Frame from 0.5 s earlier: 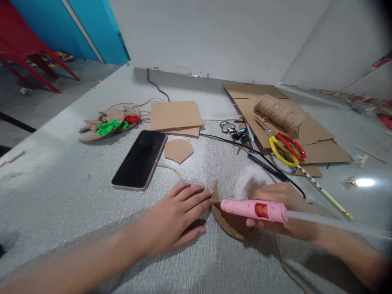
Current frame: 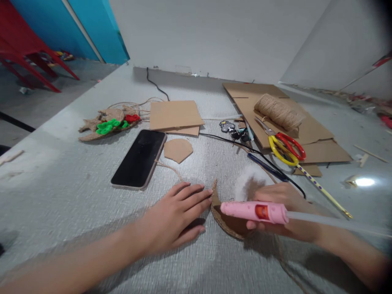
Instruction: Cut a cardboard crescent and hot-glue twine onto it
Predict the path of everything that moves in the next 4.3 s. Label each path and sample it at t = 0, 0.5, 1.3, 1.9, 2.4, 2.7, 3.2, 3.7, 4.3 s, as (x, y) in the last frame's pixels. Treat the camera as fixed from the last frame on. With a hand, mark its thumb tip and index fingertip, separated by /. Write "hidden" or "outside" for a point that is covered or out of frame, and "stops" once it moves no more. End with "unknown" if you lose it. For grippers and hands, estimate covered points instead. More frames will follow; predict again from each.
pink hot glue gun: (255, 212) (255, 215) (262, 224) (254, 174) (251, 178) stops
cardboard crescent: (234, 227) (234, 227) (234, 227) (234, 227) (234, 227) (232, 225) (202, 273) (210, 284) (205, 256)
strand of jute twine: (176, 172) (176, 172) (176, 172) (176, 172) (176, 172) (176, 172) (176, 172) (230, 205) (248, 148)
left hand: (203, 227)/(215, 203) (203, 227)/(216, 203) (203, 227)/(215, 204) (200, 214)/(209, 197) (194, 204)/(199, 202) (188, 201)/(180, 207) (152, 178)/(156, 172) (174, 271)/(186, 256) (169, 245)/(183, 232)
right hand: (245, 224)/(269, 218) (245, 228)/(268, 223) (252, 242)/(273, 230) (272, 172)/(256, 168) (256, 201)/(248, 185) (234, 239)/(233, 216) outside/(213, 270) (164, 169)/(173, 167) (236, 97)/(239, 101)

